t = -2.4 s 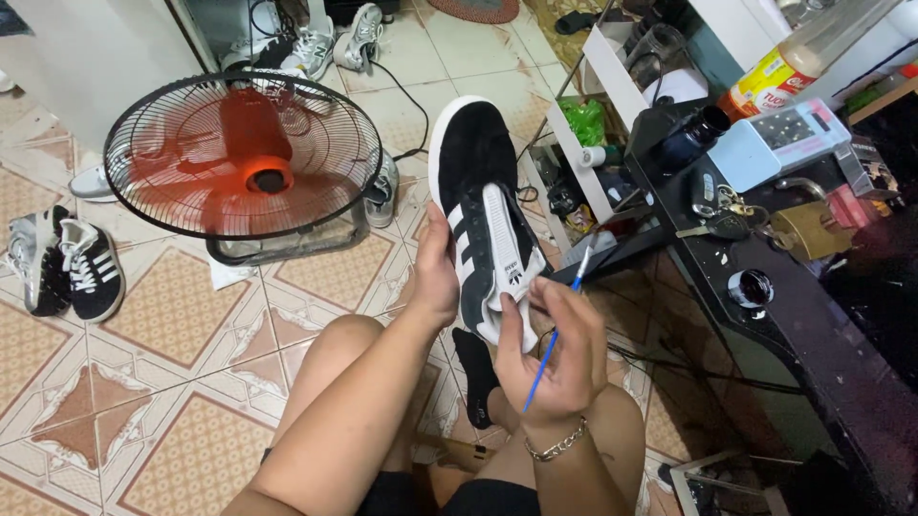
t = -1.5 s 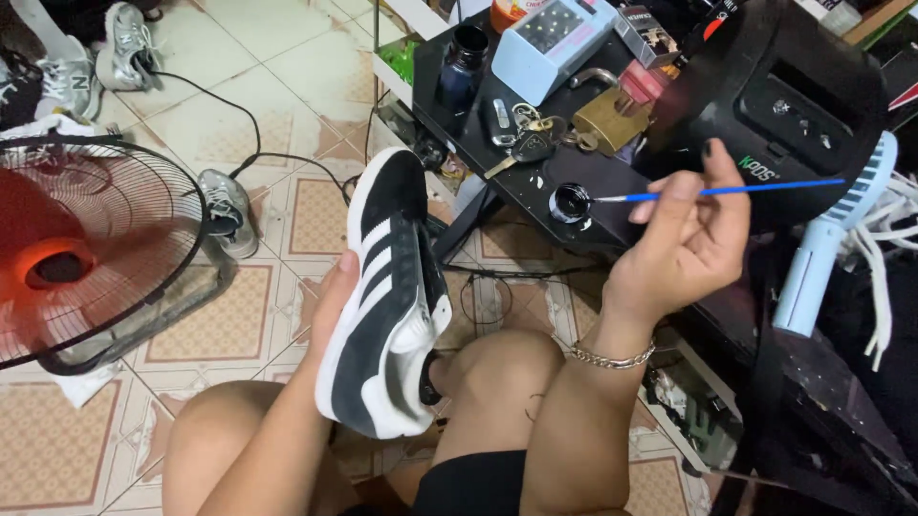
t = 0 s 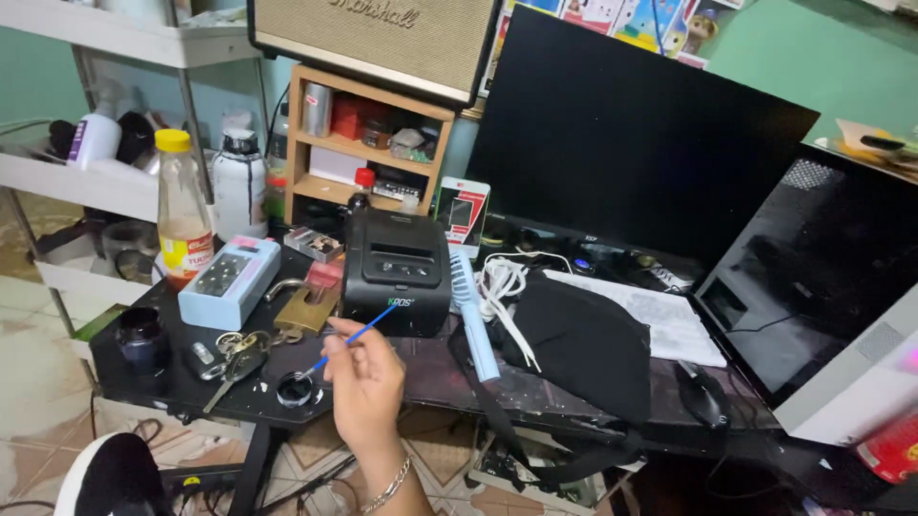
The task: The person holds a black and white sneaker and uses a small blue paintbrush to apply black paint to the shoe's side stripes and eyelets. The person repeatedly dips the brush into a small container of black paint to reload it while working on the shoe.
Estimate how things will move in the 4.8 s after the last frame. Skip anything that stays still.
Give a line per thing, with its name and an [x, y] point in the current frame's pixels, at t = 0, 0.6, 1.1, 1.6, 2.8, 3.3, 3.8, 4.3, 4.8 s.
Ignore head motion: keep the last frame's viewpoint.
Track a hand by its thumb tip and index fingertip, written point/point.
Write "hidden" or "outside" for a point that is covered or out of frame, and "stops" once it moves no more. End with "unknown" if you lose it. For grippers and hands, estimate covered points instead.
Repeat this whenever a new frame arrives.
small blue paintbrush: [349, 341] [462, 312] [458, 304] [422, 364] [353, 412] [351, 419] [350, 423] [353, 422] [358, 416]
right hand: [331, 341]/[331, 323] [439, 307]/[443, 290] [433, 300]/[438, 286] [419, 359]/[426, 337] [325, 410]/[345, 396] [322, 419]/[346, 403] [316, 424]/[343, 406] [318, 421]/[344, 405] [326, 415]/[350, 399]

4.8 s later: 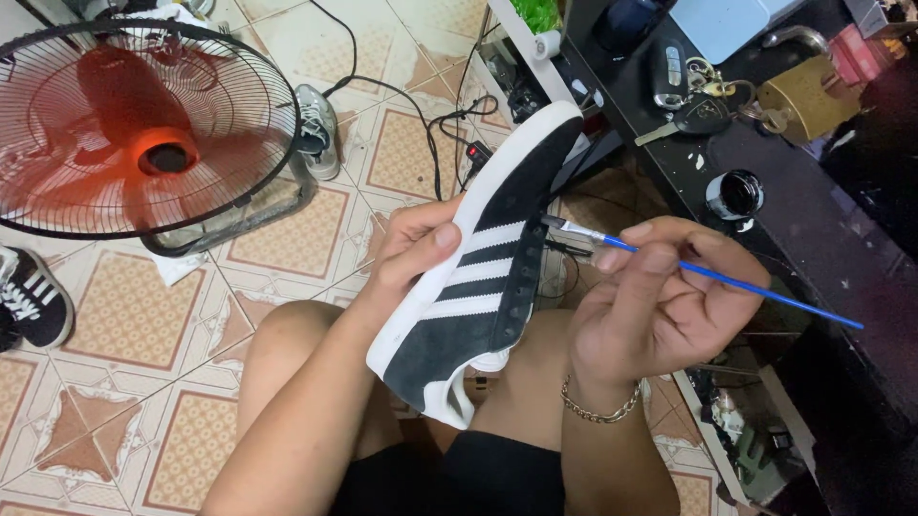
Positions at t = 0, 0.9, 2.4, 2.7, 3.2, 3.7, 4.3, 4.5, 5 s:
black sneaker with white stripes: [476, 267] [480, 279] [478, 274] [480, 274] [480, 275] [480, 274] [491, 271] [494, 277] [486, 268]
small blue paintbrush: [701, 271] [906, 257] [701, 290] [706, 291] [702, 291] [709, 298] [902, 285] [905, 255] [886, 261]
left hand: [454, 234]/[493, 201] [470, 237]/[509, 226] [455, 236]/[508, 224] [456, 237]/[507, 227] [457, 238]/[510, 226] [456, 235]/[511, 225] [474, 233]/[515, 233] [480, 238]/[518, 238] [465, 234]/[505, 234]
right hand: [663, 244]/[695, 243] [846, 208]/[896, 210] [660, 259]/[687, 261] [657, 259]/[689, 263] [654, 260]/[685, 265] [658, 264]/[700, 264] [901, 252]/outside [852, 214]/[898, 214] [856, 223]/[896, 223]

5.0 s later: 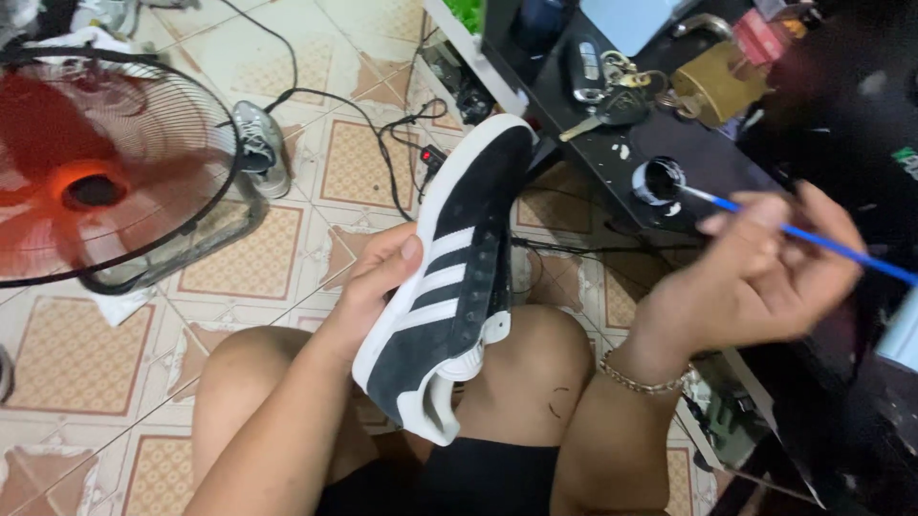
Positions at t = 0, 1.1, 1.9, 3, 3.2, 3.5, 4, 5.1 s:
small blue paintbrush: [803, 236] [643, 274] [651, 276] [807, 238] [800, 242] [699, 274] [646, 268] [653, 267]
right hand: [774, 203]/[808, 200] [605, 251]/[628, 247] [608, 250]/[631, 243] [764, 196]/[787, 194] [780, 207]/[802, 204] [674, 254]/[691, 246] [612, 245]/[631, 239] [621, 247]/[644, 239]

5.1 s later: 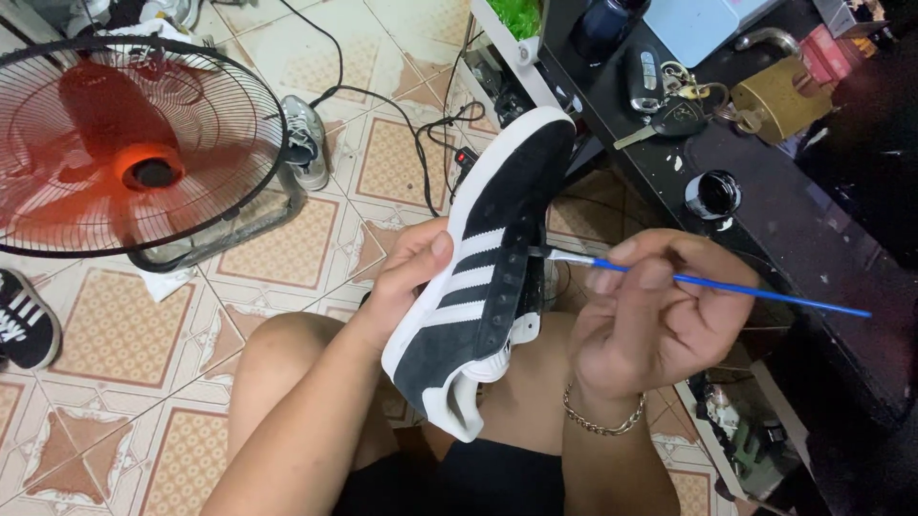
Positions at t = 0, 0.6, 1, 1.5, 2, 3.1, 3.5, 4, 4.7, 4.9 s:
black sneaker with white stripes: [476, 274] [477, 277] [475, 274] [477, 271] [476, 272] [475, 271] [475, 271] [470, 256] stops
small blue paintbrush: [700, 281] [864, 260] [853, 260] [703, 280] [686, 275] [692, 275] [692, 277] [837, 289] [871, 264] [856, 285]
left hand: [446, 242]/[494, 237] [455, 245]/[494, 241] [453, 241]/[495, 238] [451, 240]/[494, 232] [450, 241]/[494, 234] [447, 238]/[492, 233] [450, 239]/[494, 230] [442, 226]/[489, 219] [450, 228]/[491, 224] [449, 229]/[484, 210]
right hand: [668, 258]/[691, 252] [822, 221]/[846, 217] [823, 228]/[854, 220] [679, 260]/[699, 250] [647, 250]/[663, 244] [652, 255]/[671, 246] [651, 257]/[670, 246] [831, 262]/[862, 256] [831, 224]/[860, 221] [854, 258]/[887, 250]

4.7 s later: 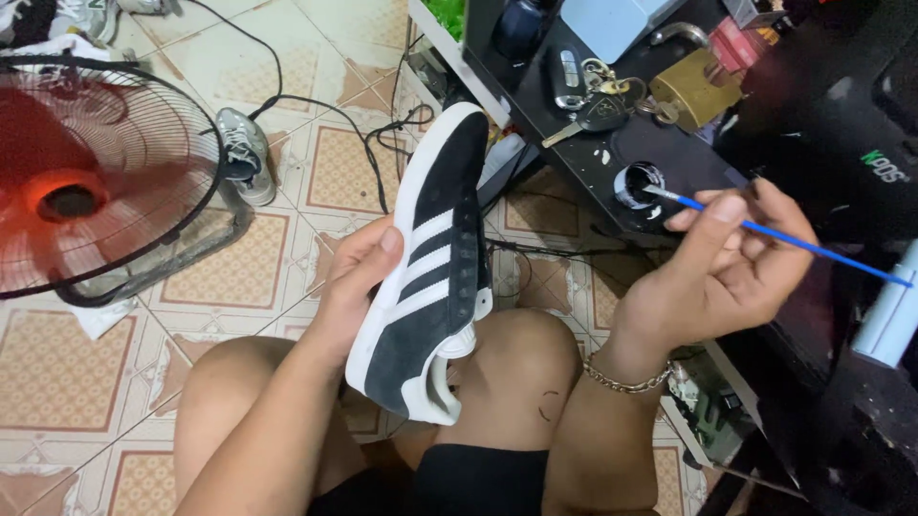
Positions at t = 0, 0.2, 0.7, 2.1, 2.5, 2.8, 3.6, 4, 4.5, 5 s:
small blue paintbrush: [777, 235] [766, 255] [615, 244] [596, 241] [606, 241] [622, 252] [770, 236] [770, 230] [636, 260] [616, 251]
left hand: [395, 233]/[438, 226] [394, 234]/[430, 212] [396, 239]/[424, 196] [398, 241]/[428, 199] [399, 242]/[428, 202] [397, 243]/[426, 205] stops
right hand: [741, 202]/[766, 197] [762, 231]/[789, 221] [591, 230]/[606, 219] [564, 233]/[578, 223] [572, 230]/[587, 224] [583, 233]/[600, 227] [733, 202]/[759, 197] [738, 199]/[762, 193] [612, 245]/[630, 233] [577, 238]/[588, 225]

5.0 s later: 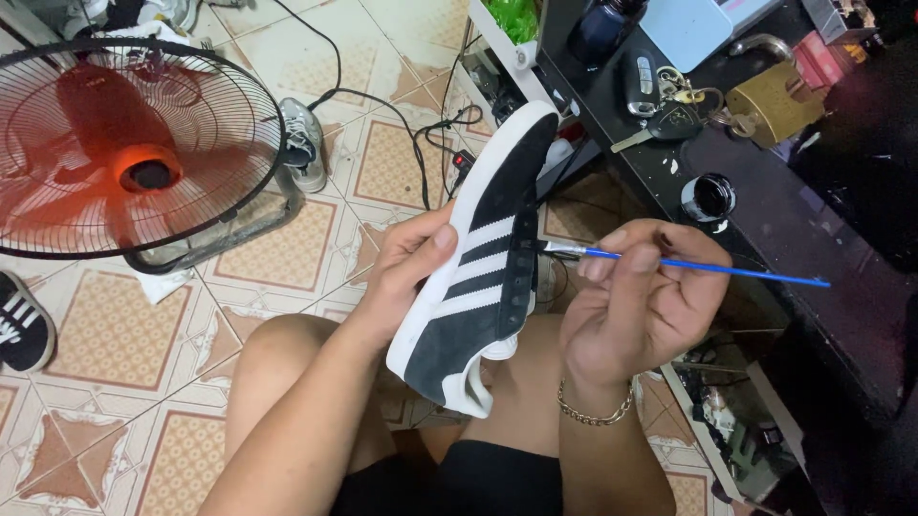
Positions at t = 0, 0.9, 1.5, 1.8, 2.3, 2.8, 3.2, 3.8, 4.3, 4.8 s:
small blue paintbrush: [683, 264] [807, 291] [868, 261] [884, 289] [687, 268] [688, 265] [685, 266] [879, 304] [866, 274] [724, 271]
left hand: [451, 234]/[485, 206] [452, 235]/[490, 216] [463, 229]/[500, 223] [463, 232]/[499, 224] [448, 230]/[491, 216] [449, 232]/[490, 220] [448, 231]/[490, 223] [453, 238]/[486, 216] [457, 240]/[489, 221] [453, 240]/[490, 222]
right hand: [641, 246]/[655, 235] [772, 259]/[795, 248] [822, 221]/[850, 215] [844, 248]/[868, 244] [657, 251]/[670, 242] [650, 247]/[662, 238] [655, 250]/[670, 237] [848, 260]/[874, 257] [816, 229]/[848, 225] [712, 257]/[725, 248]

